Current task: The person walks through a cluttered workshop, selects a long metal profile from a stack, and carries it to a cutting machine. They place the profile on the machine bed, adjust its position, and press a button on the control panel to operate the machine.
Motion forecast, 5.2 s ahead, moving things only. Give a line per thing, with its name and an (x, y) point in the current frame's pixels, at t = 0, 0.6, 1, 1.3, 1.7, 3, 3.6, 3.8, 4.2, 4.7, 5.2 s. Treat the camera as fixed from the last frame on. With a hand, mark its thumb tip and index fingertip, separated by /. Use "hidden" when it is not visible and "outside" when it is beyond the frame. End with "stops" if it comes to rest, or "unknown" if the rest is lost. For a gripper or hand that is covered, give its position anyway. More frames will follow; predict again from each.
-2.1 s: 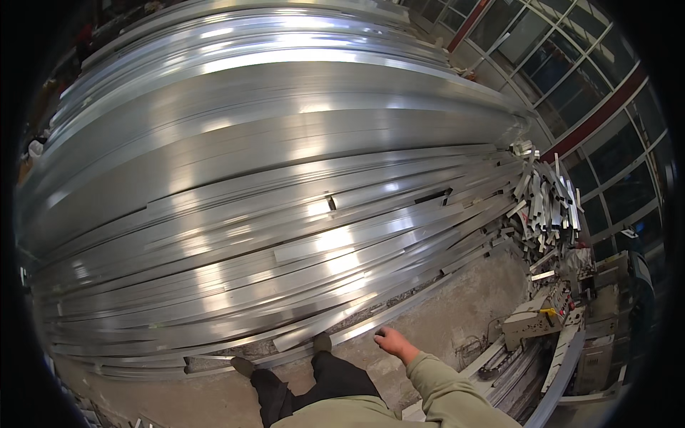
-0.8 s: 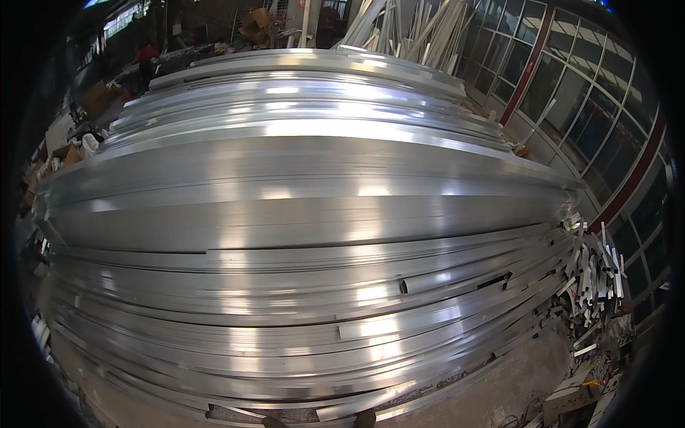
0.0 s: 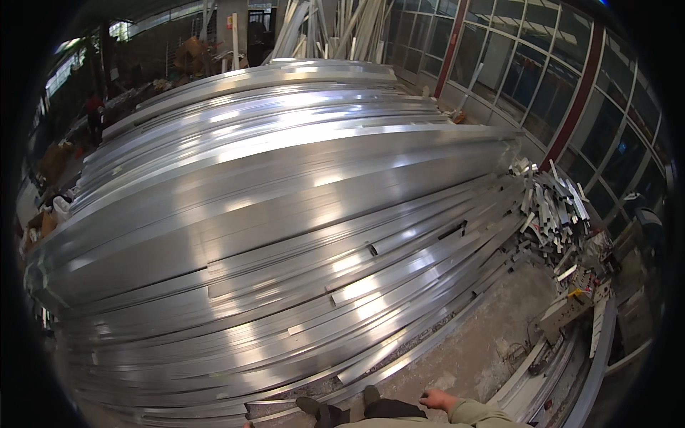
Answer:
left hand: outside/(258, 424) outside outside outside outside unknown
right hand: (418, 402)/(420, 400) (402, 397)/(403, 395) (419, 417)/(420, 414) outside outside outside (109, 412)/(113, 412) (93, 408)/(96, 408) (78, 397)/(81, 396) unknown

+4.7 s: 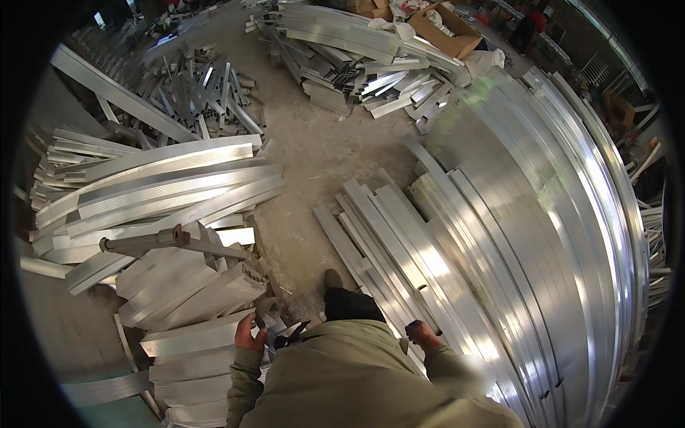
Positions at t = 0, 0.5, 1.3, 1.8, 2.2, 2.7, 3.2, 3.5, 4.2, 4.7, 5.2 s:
left hand: (267, 331)/(252, 313) (236, 210)/(229, 193) (273, 92)/(273, 83) (338, 60)/(338, 57) (377, 54)/(375, 53) (427, 42)/(427, 40) (467, 46)/(465, 45) (479, 50)/(478, 49) (499, 40)/(498, 38) stops
right hand: (405, 329)/(405, 333) (370, 221)/(371, 227) (374, 145)/(373, 154) (411, 66)/(412, 71) (440, 49)/(442, 54) (472, 56)/(473, 61) (517, 70)/(517, 75) (519, 69)/(518, 73) (526, 78)/(525, 80) (539, 74)/(538, 76) (533, 64)/(533, 69)

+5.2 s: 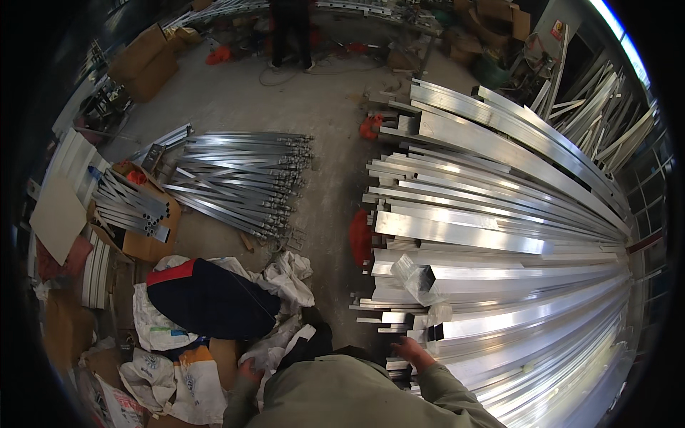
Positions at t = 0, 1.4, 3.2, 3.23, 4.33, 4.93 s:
left hand: (264, 370)/(253, 358) (254, 185)/(253, 179) (301, 68)/(298, 68) (303, 64)/(300, 64) (400, 16)/(404, 15) (435, 21)/(439, 22)
right hand: (390, 344)/(394, 341) (386, 212)/(384, 219) (381, 83)/(382, 88) (381, 80)/(382, 85) (420, 43)/(419, 46) (427, 53)/(425, 55)

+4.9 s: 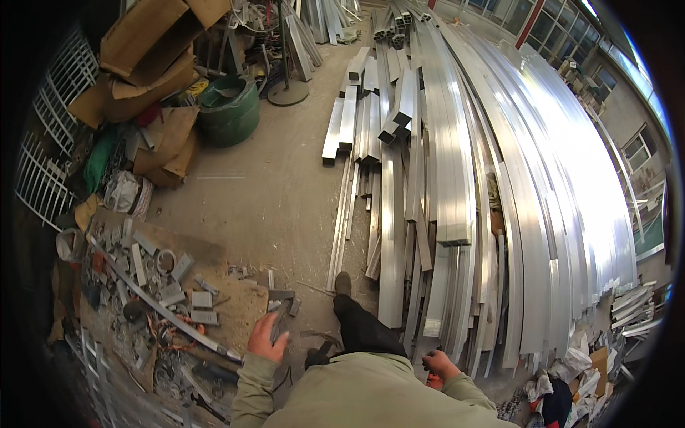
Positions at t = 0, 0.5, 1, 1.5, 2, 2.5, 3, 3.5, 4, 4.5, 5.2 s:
left hand: (286, 335)/(273, 313) (267, 221)/(257, 205) (246, 159)/(242, 150) (247, 109)/(247, 104) (231, 123)/(231, 123) (225, 114)/(224, 115) (244, 85)/(244, 84) (272, 65)/(270, 65) (291, 53)/(286, 57) (320, 26)/(316, 28) (364, 15)/(365, 16)
right hand: (421, 357)/(422, 360) (381, 218)/(384, 221) (350, 157)/(353, 163) (336, 148)/(338, 155) (323, 109)/(324, 114) (304, 110)/(306, 115) (317, 110)/(317, 115) (347, 80)/(349, 85) (352, 50)/(354, 54) (361, 34)/(362, 37) (361, 31)/(361, 35)

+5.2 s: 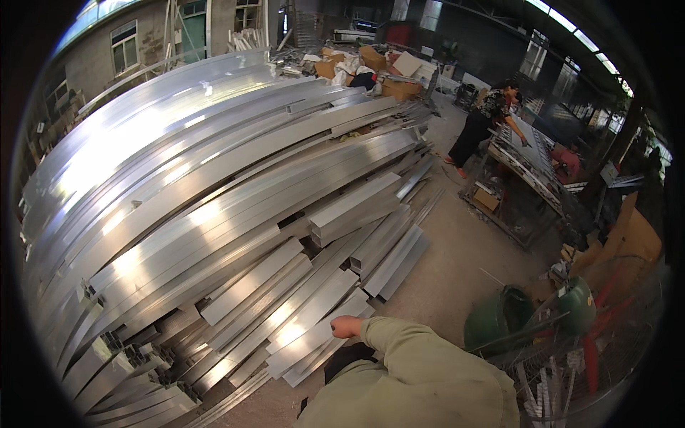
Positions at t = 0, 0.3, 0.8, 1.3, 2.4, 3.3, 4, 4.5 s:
left hand: (236, 420)/(227, 423) outside outside outside outside unknown
right hand: (335, 333)/(335, 330) (356, 351)/(359, 347) (279, 345)/(285, 345) (230, 391)/(234, 388) (124, 419)/(126, 418) unknown

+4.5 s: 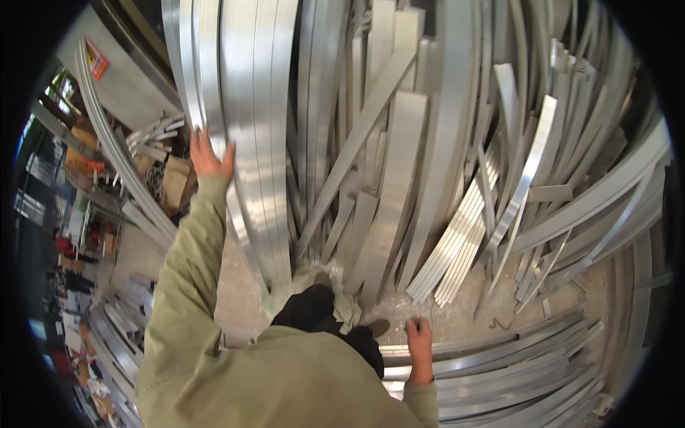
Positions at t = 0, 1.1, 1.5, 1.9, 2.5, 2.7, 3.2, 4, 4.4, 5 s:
short rectangular aluminium tube: (356, 141) (372, 137) (391, 153) (366, 140) (330, 106) (325, 103) (389, 144) (451, 275) (453, 285) (480, 274)
longer rectangular aluminium tube: (322, 96) (322, 96) (322, 96) (322, 96) (322, 96) (335, 5) (410, 76) (459, 258) (459, 267) (489, 248)
left hand: (230, 146)/(204, 128) (227, 125)/(204, 113) stops
right hand: (410, 323)/(411, 322) (344, 154)/(354, 151) (349, 188)/(351, 178) (329, 171)/(338, 164) (318, 100)/(342, 95) (314, 101)/(333, 92) (348, 159)/(368, 140) (498, 292)/(501, 259) (462, 298)/(474, 271) (431, 271)/(452, 257)

